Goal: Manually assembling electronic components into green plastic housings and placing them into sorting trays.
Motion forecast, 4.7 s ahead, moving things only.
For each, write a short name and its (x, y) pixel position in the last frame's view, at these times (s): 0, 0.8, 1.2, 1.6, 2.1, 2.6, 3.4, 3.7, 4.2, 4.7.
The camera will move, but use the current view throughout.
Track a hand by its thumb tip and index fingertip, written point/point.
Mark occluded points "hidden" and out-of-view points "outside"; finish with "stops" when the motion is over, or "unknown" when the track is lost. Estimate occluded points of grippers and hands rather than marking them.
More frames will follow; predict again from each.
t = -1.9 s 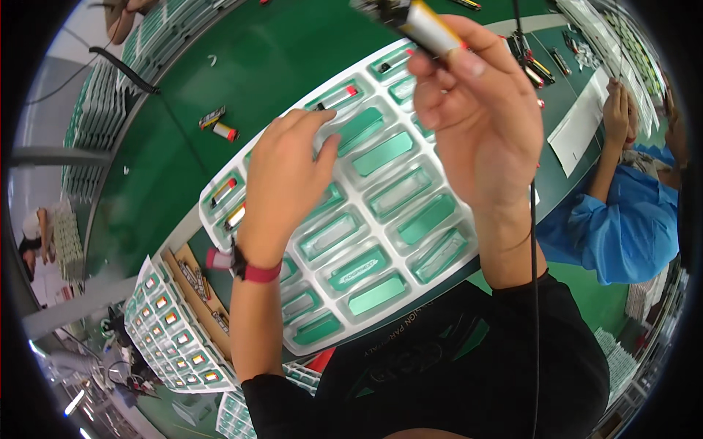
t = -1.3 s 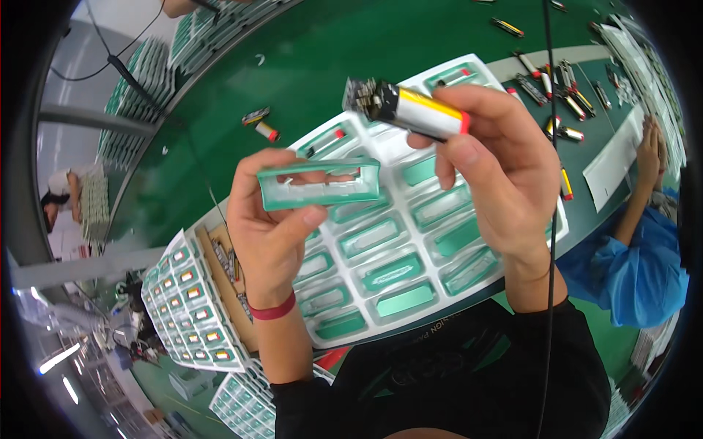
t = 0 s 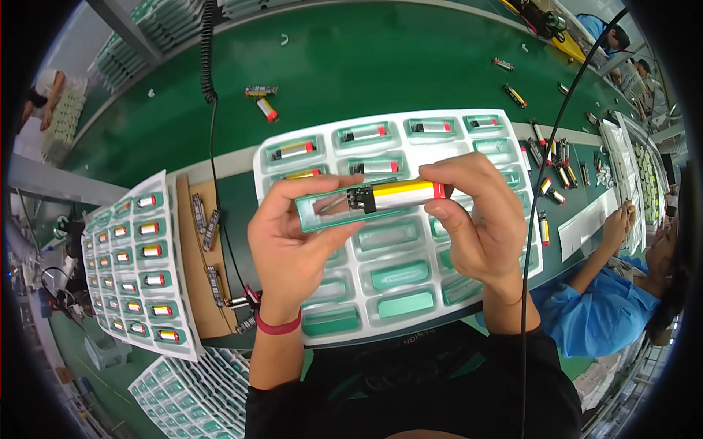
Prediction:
battery module with red cap: (398, 195) (362, 207) (344, 206) (373, 196) hidden hidden (435, 167) (438, 161) stops
green plastic housing: (357, 204) (358, 211) (341, 203) (351, 197) (376, 224) (385, 215) (435, 168) (438, 160) stops
battery module with red cap: (267, 109) (267, 109) (267, 109) (267, 109) (267, 109) (267, 109) (197, 155) (191, 139) (346, 185) (331, 193)
left hand: (358, 227)/(333, 181) (366, 227)/(352, 186) (354, 220)/(334, 186) (344, 211)/(336, 177) (353, 229)/(353, 208) (375, 217)/(381, 196) (196, 131)/(186, 134) (191, 127)/(180, 115) (331, 197)/(304, 120) (305, 198)/(296, 150)
right hand: (421, 204)/(425, 170) (389, 212)/(388, 178) (371, 209)/(387, 182) (373, 211)/(381, 176) (401, 246)/(409, 228) (410, 233)/(417, 223) (450, 165)/(447, 157) (429, 182)/(432, 140) (372, 211)/(366, 159) (387, 190)/(368, 154)

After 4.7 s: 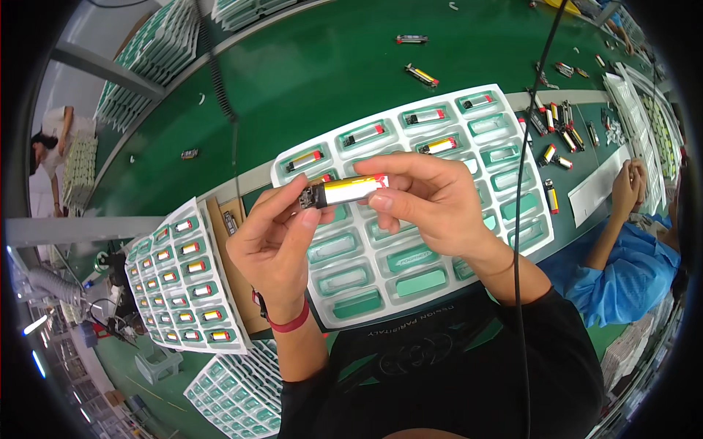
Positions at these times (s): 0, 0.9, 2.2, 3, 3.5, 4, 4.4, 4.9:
battery module with red cap: (344, 191) (414, 184) (461, 118) (322, 214) (327, 221) (321, 219) (323, 213) hidden
green plastic housing: (488, 124) (488, 124) (462, 195) (319, 224) (332, 222) (323, 221) (322, 213) (355, 236)
left hand: (311, 213)/(296, 177) (350, 205)/(344, 181) (451, 206)/(431, 146) (338, 242)/(310, 203) (345, 237)/(323, 202) (342, 236)/(315, 211) (334, 230)/(307, 205) (350, 246)/(346, 226)
right hand: (373, 198)/(355, 169) (416, 200)/(397, 175) (462, 136)/(443, 126) (357, 229)/(348, 190) (359, 226)/(350, 191) (345, 219)/(352, 196) (342, 211)/(352, 185) (374, 247)/(371, 228)

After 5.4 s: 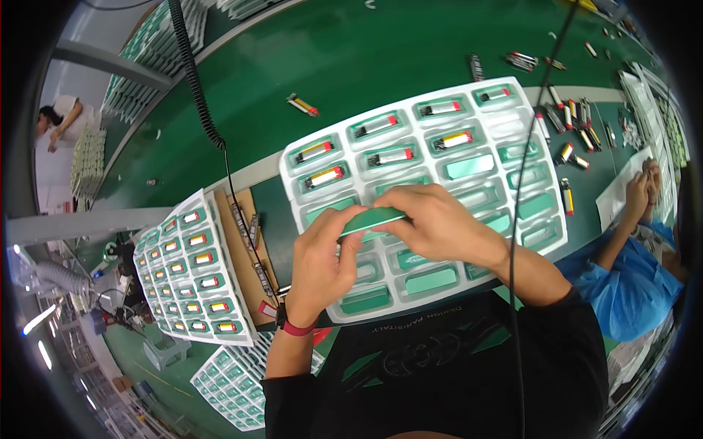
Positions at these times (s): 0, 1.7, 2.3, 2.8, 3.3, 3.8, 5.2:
green plastic housing: (371, 221) (496, 112) (502, 117) stops
battery module with red cap: (152, 182) hidden (370, 192) (411, 218) (417, 209) (406, 193) (447, 167)
left hand: (360, 229)/(363, 209) (127, 173)/(126, 173) (361, 239)/(341, 181) (375, 250)/(385, 204) (407, 245)/(395, 200) (375, 220)/(372, 191) (335, 214)/(336, 198)
right hand: (382, 227)/(380, 209) (499, 122)/(500, 93) (391, 291)/(422, 160) (427, 268)/(423, 160) (436, 204)/(439, 168) (437, 207)/(437, 156) (452, 191)/(437, 164)

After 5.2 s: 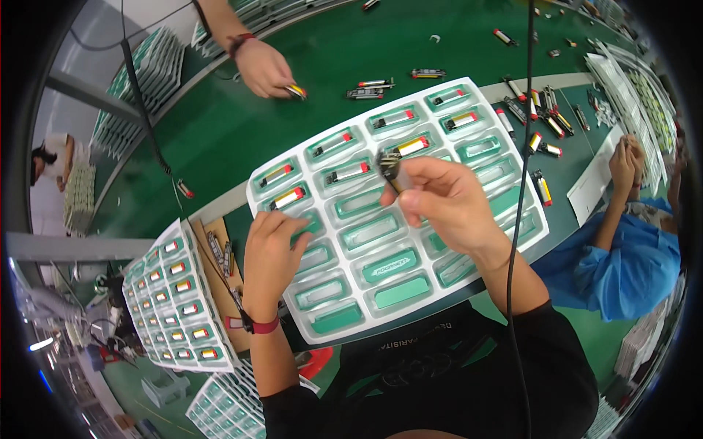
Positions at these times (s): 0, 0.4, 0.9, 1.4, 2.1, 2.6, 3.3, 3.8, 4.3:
battery module with red cap: (393, 173) (388, 141) (394, 125) (358, 132) (329, 216) (325, 209) (323, 206) (314, 206) (321, 206)
green plastic housing: (303, 225) (371, 208) (396, 231) (386, 242) (328, 220) (327, 212) (320, 207) (306, 203) (319, 201)
left hand: (303, 237)/(301, 221) (374, 233)/(370, 210) (399, 239)/(373, 191) (383, 255)/(371, 186) (335, 236)/(310, 199) (335, 227)/(308, 199) (332, 224)/(304, 202) (318, 218)/(286, 194) (330, 218)/(295, 199)
right hand: (403, 197)/(385, 172) (388, 170)/(380, 155) (408, 130)/(374, 127) (364, 162)/(360, 124) (350, 228)/(341, 197) (349, 213)/(342, 185) (336, 212)/(346, 190) (333, 211)/(342, 182) (345, 212)/(347, 182)

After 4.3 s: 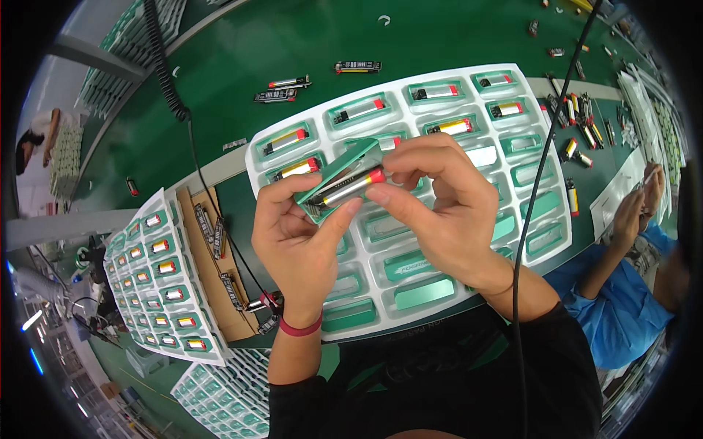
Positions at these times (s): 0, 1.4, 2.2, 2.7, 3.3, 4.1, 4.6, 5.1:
battery module with red cap: (347, 188) (350, 182) (392, 169) (396, 178) (414, 131) (380, 184) (374, 187) (355, 172)
green plastic housing: (339, 179) (344, 180) (314, 253) (318, 231) (406, 209) (366, 190) (369, 191) (356, 172)
left hand: (354, 203)/(312, 175) (360, 207)/(322, 173) (345, 215)/(324, 172) (349, 204)/(341, 185) (403, 222)/(372, 173) (372, 210)/(357, 163) (369, 211)/(354, 163) (369, 197)/(346, 153)
right hand: (378, 199)/(389, 162) (374, 181)/(384, 152) (418, 170)/(417, 131) (411, 191)/(413, 153) (458, 129)/(442, 113) (402, 193)/(411, 151) (388, 191)/(397, 157) (371, 158)/(386, 125)

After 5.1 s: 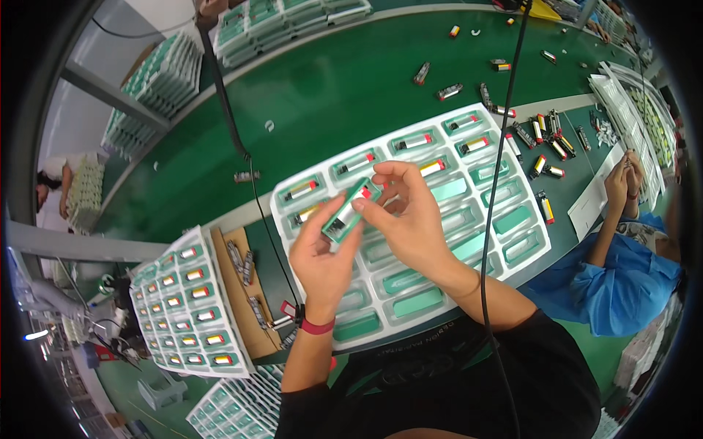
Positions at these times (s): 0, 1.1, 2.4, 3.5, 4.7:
battery module with red cap: (351, 213) hidden (314, 247) stops
green plastic housing: (351, 213) (343, 306) (314, 247) stops
battery module with red cap: (246, 176) (246, 176) (207, 205) (335, 234) (315, 238)
left hand: (362, 230)/(343, 200) (336, 316)/(335, 295) (228, 205)/(224, 193) (330, 271)/(328, 243) (313, 266)/(305, 249)
right hand: (359, 201)/(368, 177) (360, 309)/(354, 292) (322, 265)/(300, 226) (373, 265)/(373, 244) (360, 266)/(346, 230)

